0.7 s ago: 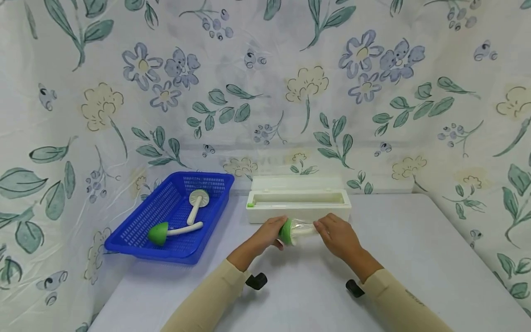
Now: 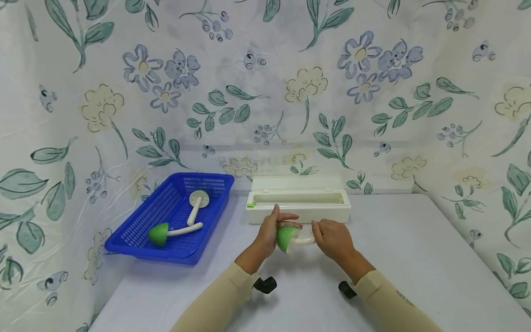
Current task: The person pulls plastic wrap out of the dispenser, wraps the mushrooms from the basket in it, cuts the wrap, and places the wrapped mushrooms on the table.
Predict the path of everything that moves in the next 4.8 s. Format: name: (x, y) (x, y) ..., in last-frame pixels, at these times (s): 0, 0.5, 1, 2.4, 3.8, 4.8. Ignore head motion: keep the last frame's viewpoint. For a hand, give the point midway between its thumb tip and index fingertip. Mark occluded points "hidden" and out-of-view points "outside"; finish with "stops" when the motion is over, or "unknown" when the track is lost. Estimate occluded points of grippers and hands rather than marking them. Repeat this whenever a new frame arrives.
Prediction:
plastic-wrapped green-capped toy mushroom: (297, 240) (289, 242) (290, 241) (293, 228) (291, 238) (315, 239)
left hand: (276, 209) (269, 206) (275, 217) (268, 209) (268, 211) (249, 204)
right hand: (303, 230) (289, 245) (295, 234) (294, 218) (291, 236) (317, 245)

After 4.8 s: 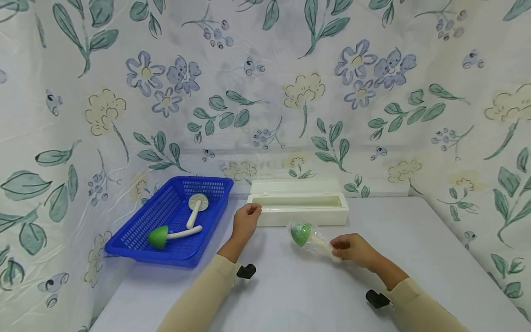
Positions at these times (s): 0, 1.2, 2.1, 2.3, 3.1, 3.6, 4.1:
plastic-wrapped green-capped toy mushroom: (314, 241) (412, 220) (426, 223) (426, 223) (419, 224) (409, 220) (409, 220)
left hand: (248, 207) (240, 206) (240, 206) (240, 206) (238, 205) (240, 203) (259, 205)
right hand: (316, 247) (410, 232) (428, 236) (427, 237) (415, 224) (374, 207) (331, 200)

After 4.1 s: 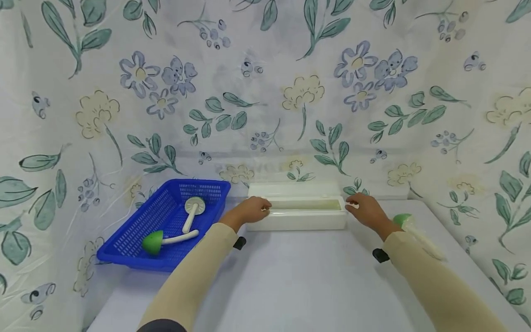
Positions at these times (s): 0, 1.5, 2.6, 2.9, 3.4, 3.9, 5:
clear plastic wrap sheet: (305, 209) (294, 208) (293, 204) stops
left hand: (257, 209) (259, 208) (250, 205) (254, 201) (252, 202) (251, 202) (246, 204)
right hand: (331, 204) (304, 205) (304, 197) (307, 196) (308, 191) (310, 194) (312, 197)

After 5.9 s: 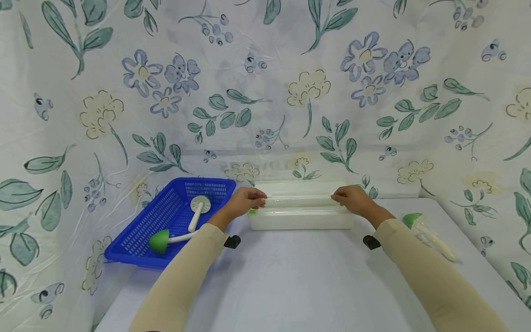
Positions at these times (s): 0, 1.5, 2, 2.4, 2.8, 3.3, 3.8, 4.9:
clear plastic wrap sheet: (300, 201) (300, 196) (300, 193) (301, 189) (300, 184) (299, 178) (300, 172) (307, 203)
left hand: (252, 199) (246, 191) (244, 185) (243, 179) (239, 169) (235, 159) (230, 150) (231, 208)
right hand: (317, 198) (329, 192) (329, 185) (332, 178) (333, 166) (334, 154) (338, 142) (359, 197)

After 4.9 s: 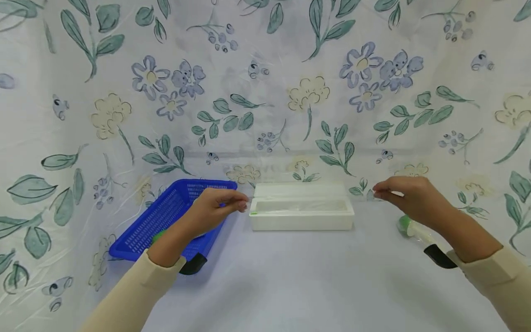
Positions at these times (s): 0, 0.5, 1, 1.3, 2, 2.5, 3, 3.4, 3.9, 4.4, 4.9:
clear plastic wrap sheet: (307, 202) (307, 242) (306, 260) (306, 261) (307, 263) stops
left hand: (235, 205) (238, 261) (245, 301) (246, 308) (244, 314) (242, 308) (233, 275) (209, 229) (194, 207) (187, 212) (185, 218)
right hand: (357, 195) (355, 267) (348, 302) (348, 305) (345, 312) (343, 303) (343, 258) (340, 226) (337, 207) (330, 202) (330, 204)

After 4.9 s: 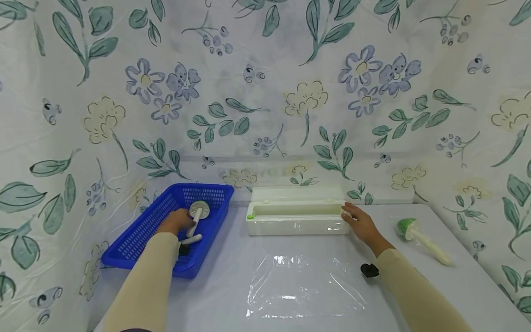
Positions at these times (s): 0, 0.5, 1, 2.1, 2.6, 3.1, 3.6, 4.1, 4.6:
green-capped toy mushroom: (197, 217) (198, 215) (198, 207) (246, 204) (275, 232) (294, 255) (306, 267) (311, 272) (311, 274)
left hand: (180, 222) (183, 223) (181, 214) (221, 209) (248, 233) (266, 254) (277, 266) (280, 268) (280, 270)

